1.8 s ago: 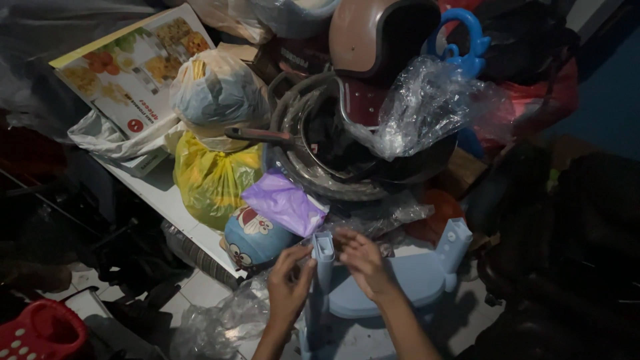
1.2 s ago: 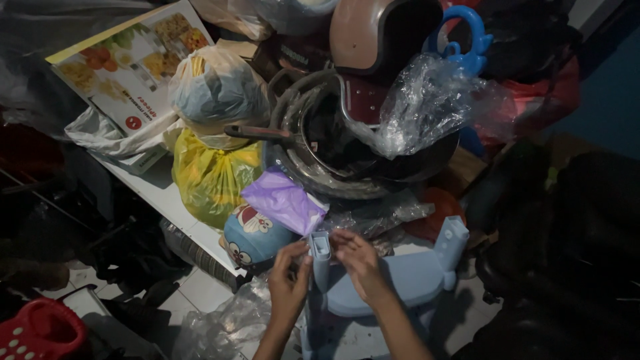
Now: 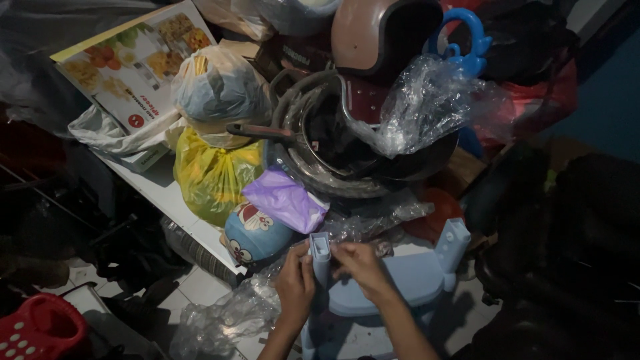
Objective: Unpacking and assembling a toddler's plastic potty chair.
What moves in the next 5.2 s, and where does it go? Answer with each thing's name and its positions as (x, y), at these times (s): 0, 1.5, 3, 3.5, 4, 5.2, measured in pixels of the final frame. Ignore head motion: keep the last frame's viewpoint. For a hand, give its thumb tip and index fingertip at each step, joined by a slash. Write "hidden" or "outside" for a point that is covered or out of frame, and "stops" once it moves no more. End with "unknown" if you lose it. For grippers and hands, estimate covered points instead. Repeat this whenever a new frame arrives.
light blue plastic potty ladder frame: (372, 305) (369, 302) (368, 302) (369, 304) (368, 304) (376, 290)
left hand: (306, 254)/(307, 244) (305, 255)/(304, 247) (304, 254)/(302, 246) (304, 257)/(302, 247) (301, 255)/(302, 244) (309, 275)/(315, 280)
right hand: (337, 249)/(330, 248) (334, 255)/(332, 241) (332, 260)/(332, 250) (346, 249)/(344, 242) (343, 255)/(339, 247) (369, 267)/(368, 264)

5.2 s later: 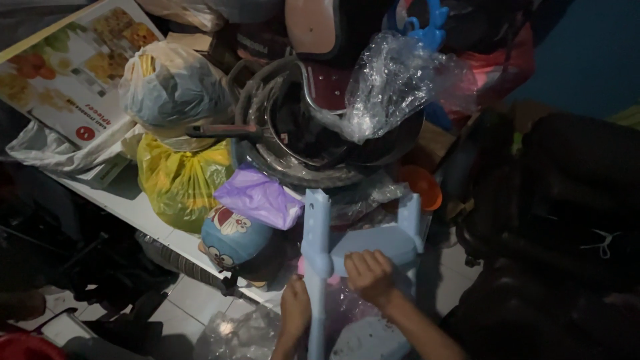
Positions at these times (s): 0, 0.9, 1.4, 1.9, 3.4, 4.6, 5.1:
light blue plastic potty ladder frame: (362, 283) (350, 275) (346, 277) (365, 285) (339, 248) (388, 301) (393, 309)
clear plastic packaging bag: (240, 337) (240, 337) (240, 337) hidden (577, 295) stops
small light blue plastic bolt: hidden (266, 262) (285, 272) hidden (416, 204) (446, 206) (446, 206)
left hand: (295, 276)/(302, 279) (261, 262)/(268, 264) (269, 275)/(273, 281) unknown
right hand: (354, 260)/(352, 258) (383, 239)/(394, 235) (394, 225)/(407, 227) (412, 249)/(422, 245) (420, 201)/(417, 195) (468, 251)/(467, 245) (472, 256)/(464, 253)

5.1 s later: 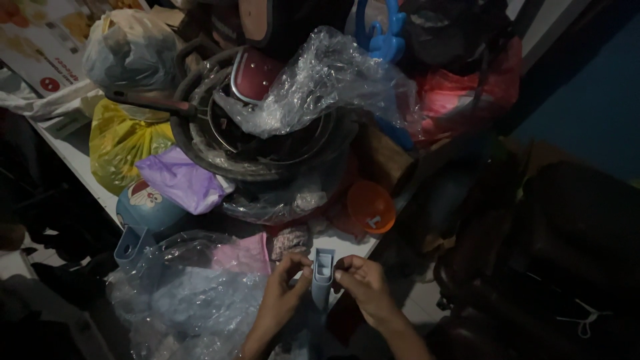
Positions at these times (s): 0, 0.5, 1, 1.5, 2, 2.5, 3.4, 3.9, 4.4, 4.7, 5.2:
light blue plastic potty ladder frame: (224, 305) (227, 305) (221, 316) (218, 325) (220, 322) (227, 311) (206, 316) (188, 328) (170, 312) (160, 307) (158, 304)
small light blue plastic bolt: (323, 267) (326, 270) (324, 284) (325, 301) (326, 294) (333, 274) (282, 244) (242, 242) (234, 236) stops
left hand: (311, 270)/(310, 266) (313, 271)/(313, 268) (308, 291)/(311, 280) (311, 305)/(310, 298) (312, 299)/(314, 286) (318, 277)/(320, 268) (272, 251)/(274, 246) (218, 249)/(224, 241) (212, 241)/(220, 227) (217, 239)/(225, 228) (252, 267)/(230, 224)
right hand: (336, 272)/(335, 269) (339, 282)/(344, 267) (339, 295)/(339, 285) (335, 313)/(337, 298) (342, 297)/(343, 286) (344, 287)/(351, 278) (295, 253)/(300, 244) (244, 262)/(245, 255) (233, 246)/(235, 230) (233, 245)/(235, 227) (241, 243)/(246, 227)

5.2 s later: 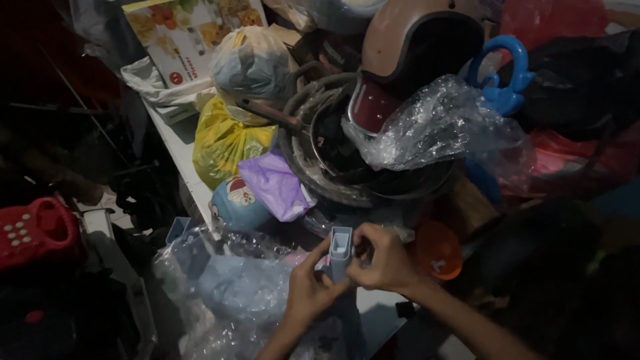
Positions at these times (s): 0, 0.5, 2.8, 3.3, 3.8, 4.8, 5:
light blue plastic potty ladder frame: (268, 298) (259, 296) hidden hidden (359, 265) (264, 286) (257, 280)
purple plastic packet: (275, 185) (275, 185) outside hidden hidden hidden hidden
small light blue plastic bolt: (342, 247) (337, 246) hidden hidden hidden hidden (320, 234)
left hand: (351, 285)/(334, 238) (339, 271)/(318, 247) unknown
right hand: (351, 261)/(357, 247) (340, 252)/(343, 246) outside (582, 269)/(580, 266) (447, 265)/(432, 258) (327, 271)/(331, 250) (312, 251)/(326, 236)

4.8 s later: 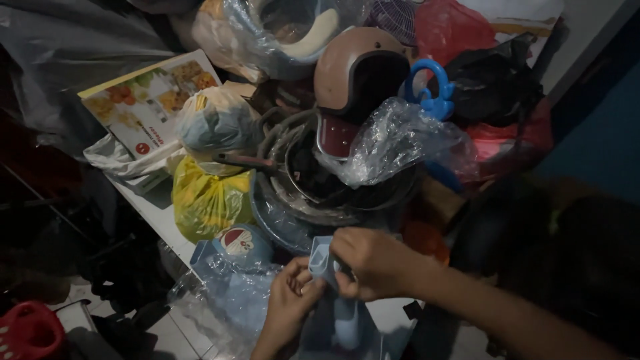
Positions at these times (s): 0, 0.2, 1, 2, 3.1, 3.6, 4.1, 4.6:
light blue plastic potty ladder frame: (285, 310) (276, 306) (265, 295) (281, 298) (286, 302) (289, 302) (292, 303) (297, 302)
small light blue plastic bolt: hidden (323, 248) (293, 242) (286, 242) hidden (290, 238) hidden hidden
left hand: (324, 282)/(323, 264) (315, 268)/(310, 253) (283, 254)/(292, 236) (273, 255)/(282, 246) (278, 254)/(287, 242) (276, 246)/(284, 249) (286, 250)/(293, 237) (293, 250)/(300, 239)
right hand: (340, 277)/(338, 257) (322, 262)/(330, 246) (294, 255)/(291, 232) (287, 255)/(288, 236) (297, 258)/(286, 239) (290, 250)/(290, 229) (312, 258)/(300, 246) (313, 253)/(305, 238)

